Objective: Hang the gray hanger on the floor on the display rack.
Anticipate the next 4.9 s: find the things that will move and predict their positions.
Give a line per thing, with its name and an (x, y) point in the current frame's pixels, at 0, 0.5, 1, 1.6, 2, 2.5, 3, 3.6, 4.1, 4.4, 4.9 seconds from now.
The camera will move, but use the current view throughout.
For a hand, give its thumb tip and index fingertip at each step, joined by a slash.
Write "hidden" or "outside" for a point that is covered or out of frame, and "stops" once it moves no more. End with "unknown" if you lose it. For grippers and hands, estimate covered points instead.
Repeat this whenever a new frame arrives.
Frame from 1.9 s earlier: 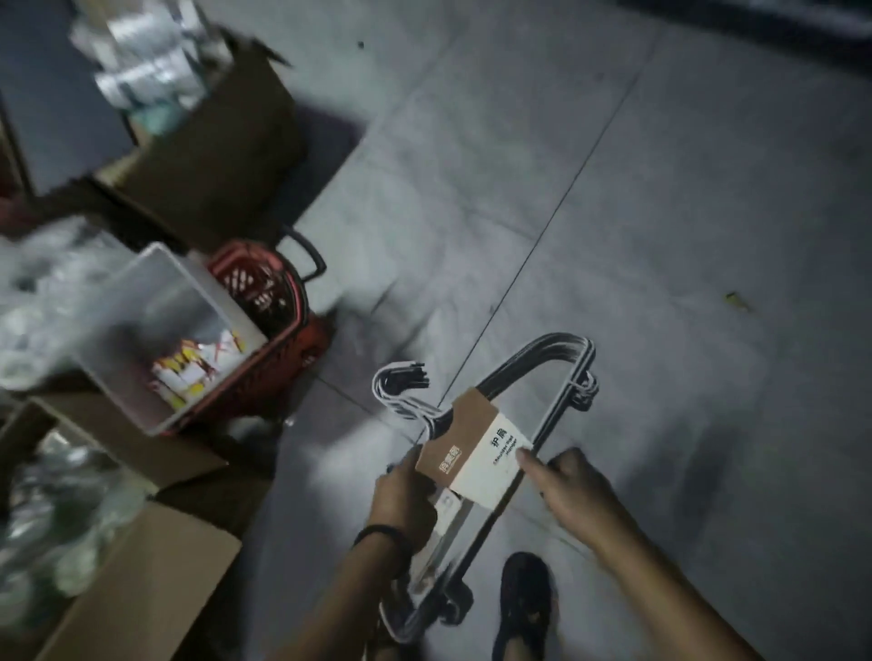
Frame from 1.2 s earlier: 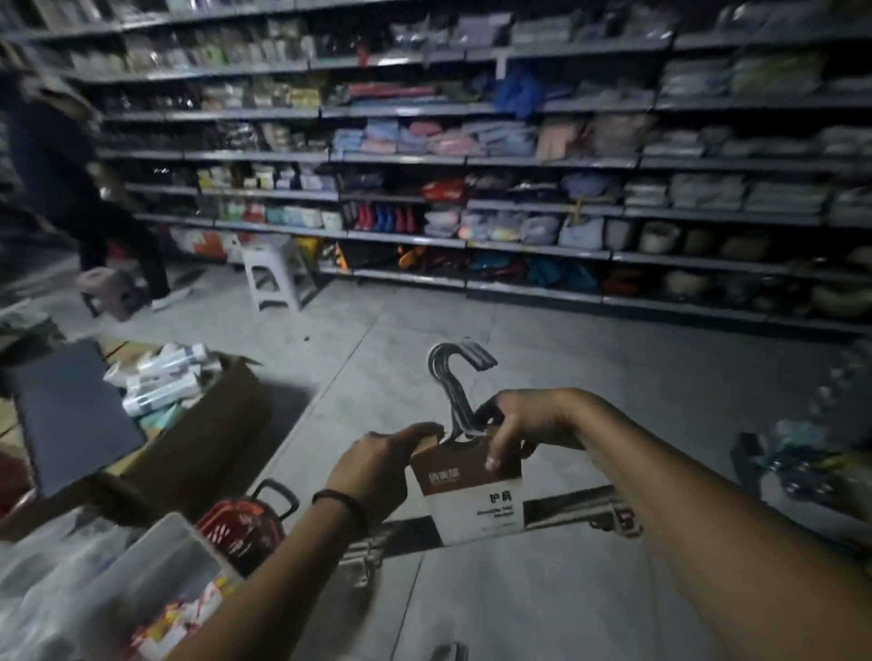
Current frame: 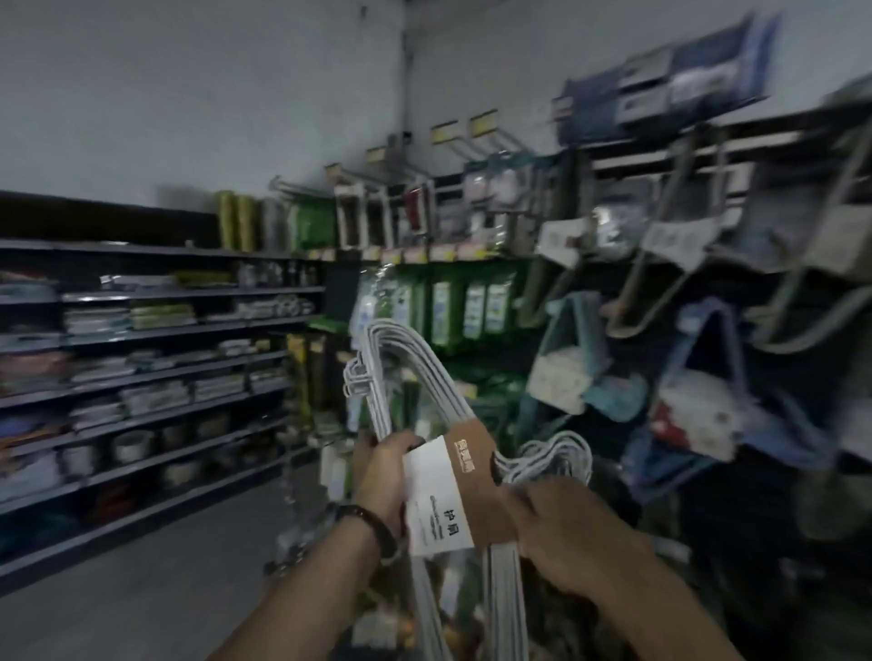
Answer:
gray hanger bundle with brown and white label: (456, 493) (777, 423) outside outside outside outside outside hidden hidden hidden hidden
gray hanger bundle with brown and white label: hidden hidden (766, 342) (744, 265) (796, 237) (776, 260) (793, 288) outside outside outside outside
left hand: (425, 436)/(420, 450) (781, 350)/(763, 346) (853, 213)/(835, 247) (856, 206)/(848, 205) outside (858, 172)/(859, 169) (849, 187)/(832, 209) outside outside outside (858, 256)/(858, 187)
right hand: (497, 479)/(516, 517) (794, 321)/(809, 326) outside outside outside outside outside outside outside outside outside

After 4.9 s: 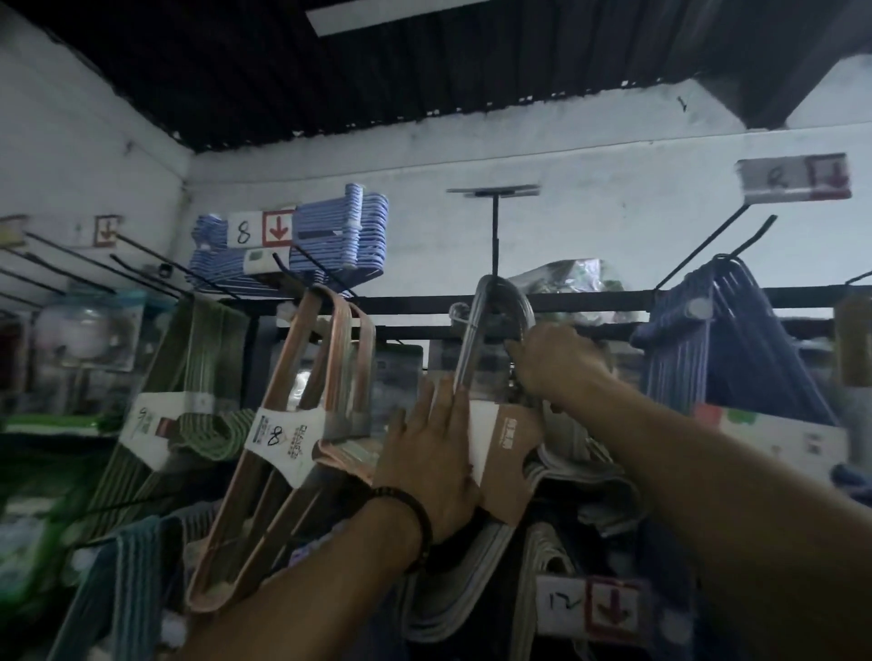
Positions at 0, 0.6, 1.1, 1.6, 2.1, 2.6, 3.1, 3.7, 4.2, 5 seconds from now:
gray hanger bundle with brown and white label: (493, 452) (473, 461) stops
left hand: (473, 471)/(460, 382) outside unknown
right hand: (510, 346)/(543, 358) outside unknown

